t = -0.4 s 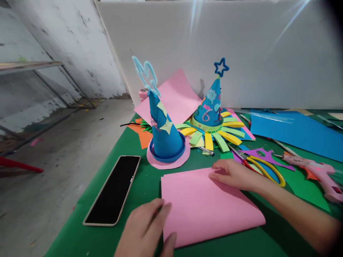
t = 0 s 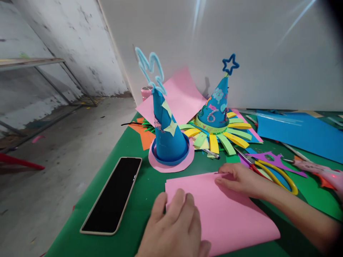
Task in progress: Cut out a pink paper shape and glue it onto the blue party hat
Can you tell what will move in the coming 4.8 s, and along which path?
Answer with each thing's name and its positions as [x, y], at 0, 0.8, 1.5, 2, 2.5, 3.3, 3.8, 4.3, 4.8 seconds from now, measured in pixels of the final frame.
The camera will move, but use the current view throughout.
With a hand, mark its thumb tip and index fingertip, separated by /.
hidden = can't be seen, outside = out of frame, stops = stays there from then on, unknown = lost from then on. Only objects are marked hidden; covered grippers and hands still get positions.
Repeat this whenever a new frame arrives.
pink paper sheet: [217, 213] [218, 211] [218, 209] [216, 209] [214, 210] [213, 210] [212, 209] [212, 207] [210, 206]
left hand: [206, 236]/[198, 209] [211, 252]/[207, 202] [207, 250]/[205, 197] unknown
right hand: [219, 180]/[221, 182] [218, 177]/[225, 182] [218, 176]/[228, 179] [218, 176]/[228, 178] [219, 172]/[227, 177] [222, 171]/[229, 177] [227, 169]/[233, 172] [244, 187]/[233, 179] [238, 194]/[226, 182]

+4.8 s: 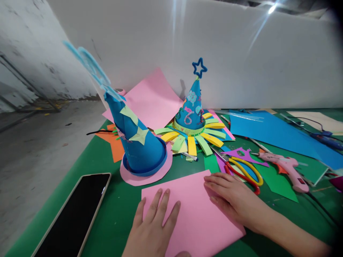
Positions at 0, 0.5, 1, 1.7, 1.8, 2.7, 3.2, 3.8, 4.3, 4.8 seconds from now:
pink paper sheet: [189, 216] [189, 217] [192, 220] [193, 223] [193, 222] [192, 226] stops
right hand: [215, 197]/[204, 187] [215, 197]/[204, 184] [216, 198]/[204, 182] [216, 200]/[205, 184] [216, 200]/[205, 184] outside outside outside outside outside

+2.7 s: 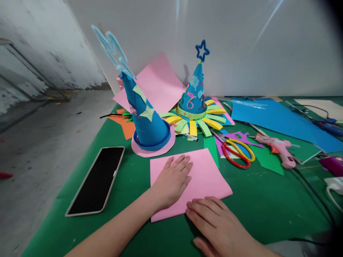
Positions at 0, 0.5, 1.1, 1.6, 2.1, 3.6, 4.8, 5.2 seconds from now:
pink paper sheet: [189, 183] [189, 183] [189, 183] [189, 182] [190, 182] [193, 199] [202, 181] [202, 179]
left hand: [191, 177]/[195, 164] [194, 184]/[194, 165] outside/[196, 210] [170, 244]/[174, 220] outside/[177, 224] [182, 237]/[190, 220] [163, 211]/[150, 184] [175, 186]/[181, 191]
right hand: [196, 237]/[185, 213] [207, 239]/[193, 214] [216, 237]/[209, 204] [213, 234]/[204, 203] [214, 237]/[203, 208] [221, 242]/[207, 220] [219, 157]/[220, 163] [235, 170]/[226, 162]

